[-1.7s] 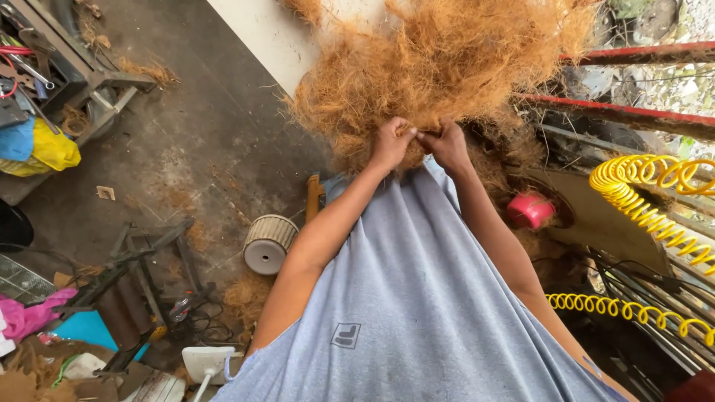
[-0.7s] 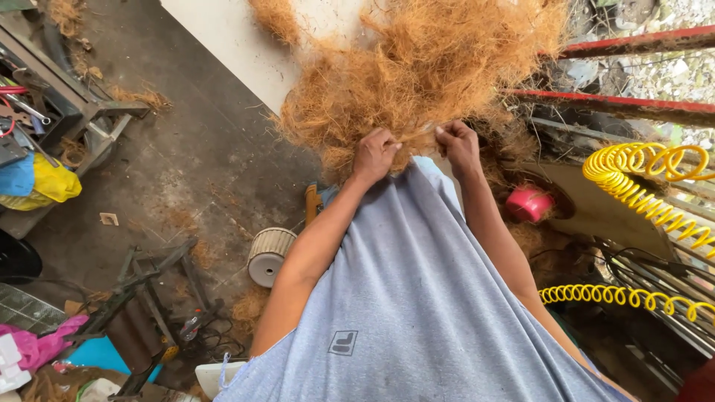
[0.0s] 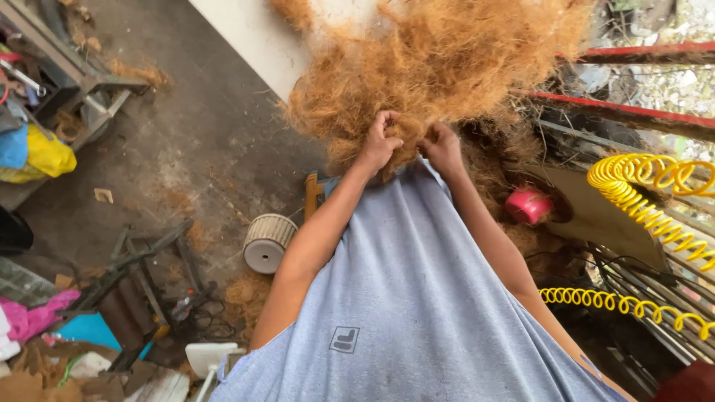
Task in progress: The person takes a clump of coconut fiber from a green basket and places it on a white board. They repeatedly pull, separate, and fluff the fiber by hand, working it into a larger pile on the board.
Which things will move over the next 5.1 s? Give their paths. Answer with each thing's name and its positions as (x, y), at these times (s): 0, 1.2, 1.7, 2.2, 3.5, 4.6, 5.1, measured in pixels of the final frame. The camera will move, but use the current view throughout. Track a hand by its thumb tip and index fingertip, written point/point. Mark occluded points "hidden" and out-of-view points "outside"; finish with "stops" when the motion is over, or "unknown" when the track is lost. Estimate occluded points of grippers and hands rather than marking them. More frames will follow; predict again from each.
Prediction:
small clump of coconut fiber: (293, 11) (293, 11) outside outside (521, 45) (542, 60) (519, 48)
left hand: (399, 140)/(397, 116) (376, 143)/(366, 111) (288, 3)/(251, 6) outside (509, 60)/(492, 51) (553, 86)/(515, 58) (507, 61)/(478, 55)
right hand: (418, 137)/(424, 135) (450, 125)/(454, 120) (454, 135)/(468, 115) (486, 72)/(487, 64) (537, 57)/(536, 43) (556, 36)/(548, 48) (517, 70)/(517, 66)

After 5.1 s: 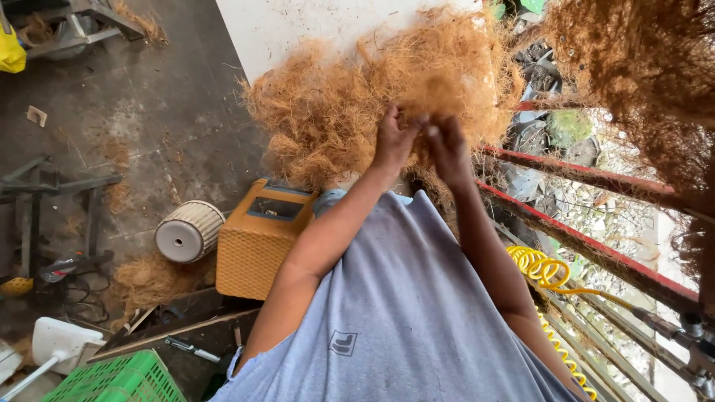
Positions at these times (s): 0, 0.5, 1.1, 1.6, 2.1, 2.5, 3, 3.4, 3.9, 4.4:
small clump of coconut fiber: (430, 98) (433, 113) (435, 107) (445, 111) (442, 100) (452, 99) (459, 101) (456, 87) hidden hidden
left hand: (426, 112)/(411, 103) (408, 119)/(393, 106) (418, 107)/(413, 107) (439, 134)/(429, 108) (420, 100)/(406, 83) (445, 110)/(431, 80) (462, 121)/(455, 93) (420, 64)/(418, 51) (497, 69)/(480, 44) (476, 7)/(470, 0)
right hand: (435, 126)/(437, 124) (493, 107)/(488, 117) (438, 132)/(446, 120) (448, 134)/(463, 127) (509, 119)/(519, 118) (459, 115)/(474, 112) (461, 114)/(479, 115) (515, 117)/(531, 118) (483, 123)/(497, 119) (487, 136)/(498, 133)

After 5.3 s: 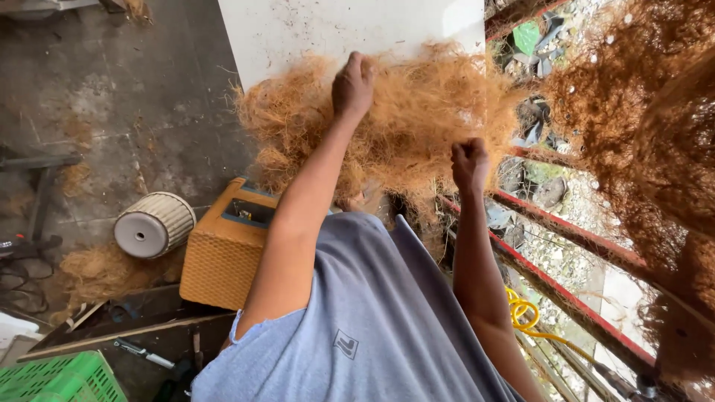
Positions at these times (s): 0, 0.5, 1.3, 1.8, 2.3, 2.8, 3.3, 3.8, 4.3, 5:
large pile of coconut fiber: (374, 123) (381, 123) (379, 122) (388, 128) (396, 138) (369, 142) (354, 138) (354, 137) (361, 133) (382, 140)
left hand: (368, 70)/(369, 71) (397, 92)/(409, 68) (492, 108)/(491, 79) (413, 69)/(400, 35) (316, 112)/(312, 99) (348, 110)/(345, 91) (328, 133)/(339, 116) (338, 173)/(339, 171) (333, 165)/(337, 165) (368, 84)/(372, 67)
right hand: (456, 147)/(459, 147) (448, 139)/(444, 144) (461, 142)/(478, 119) (482, 173)/(494, 165) (368, 181)/(379, 181) (359, 179)/(372, 183) (360, 185)/(364, 182) (367, 196)/(365, 198) (434, 277)/(434, 277) (395, 181)/(411, 193)

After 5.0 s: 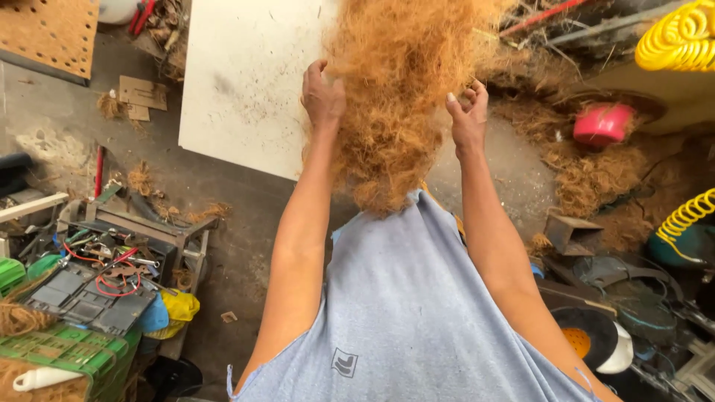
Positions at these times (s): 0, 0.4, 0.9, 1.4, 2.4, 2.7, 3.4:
large pile of coconut fiber: (400, 84) (404, 68) (403, 72) (391, 98) (386, 99) (388, 94) (401, 84)
left hand: (340, 74)/(328, 62) (332, 63)/(334, 48) (337, 67)/(342, 66) (342, 140)/(315, 119) (412, 163)/(406, 144) (402, 147)/(403, 149) (418, 172)/(411, 147)
right hand: (447, 94)/(472, 81) (450, 101)/(457, 87) (440, 105)/(444, 91) (405, 159)/(421, 140) (427, 141)/(444, 128) (459, 118)/(462, 117) (532, 133)/(556, 116)

